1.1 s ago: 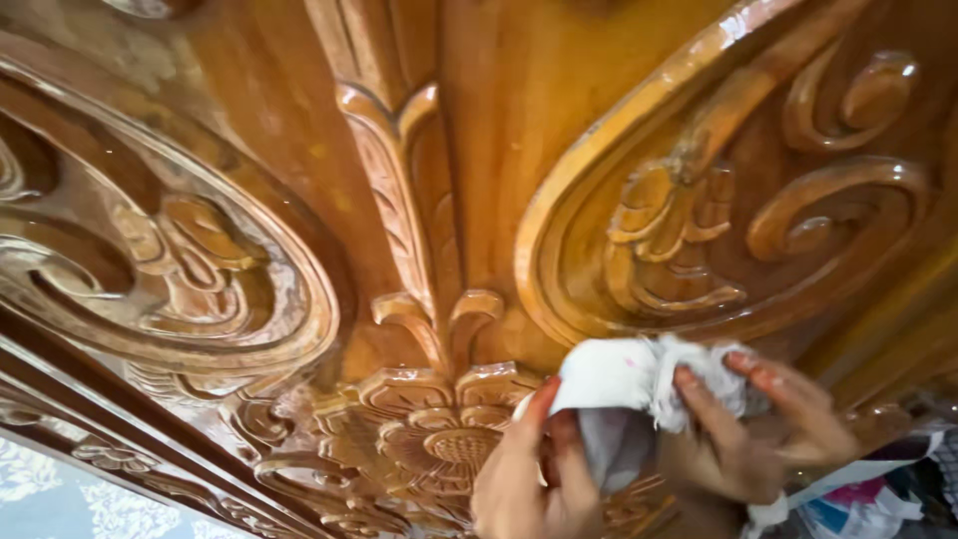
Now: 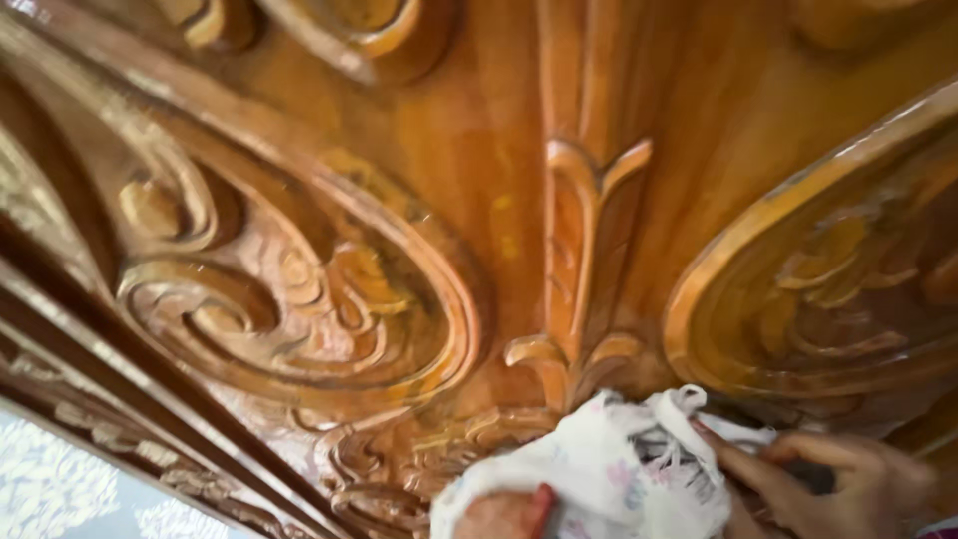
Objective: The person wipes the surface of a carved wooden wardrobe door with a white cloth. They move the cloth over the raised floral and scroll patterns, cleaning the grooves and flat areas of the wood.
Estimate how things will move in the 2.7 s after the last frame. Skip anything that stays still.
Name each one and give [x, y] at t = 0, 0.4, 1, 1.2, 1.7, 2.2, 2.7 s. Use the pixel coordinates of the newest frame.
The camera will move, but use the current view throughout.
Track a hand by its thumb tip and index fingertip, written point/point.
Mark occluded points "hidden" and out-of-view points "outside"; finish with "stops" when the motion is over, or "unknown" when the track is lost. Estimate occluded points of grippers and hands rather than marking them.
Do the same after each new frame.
white cloth: [606, 469] [670, 418] [623, 162] [601, 253] [541, 365] [356, 260] [481, 346]
left hand: [557, 479]/[533, 426] [503, 428]/[482, 388] [531, 311]/[490, 211] [497, 358]/[426, 279] [415, 395]/[348, 333] [219, 274]/[113, 185] [386, 420]/[329, 371]
right hand: [720, 451]/[721, 417] [771, 424]/[800, 367] [559, 244]/[688, 108] [529, 340]/[620, 235] [482, 389]/[570, 317] [313, 235]/[438, 14] [426, 386]/[490, 318]

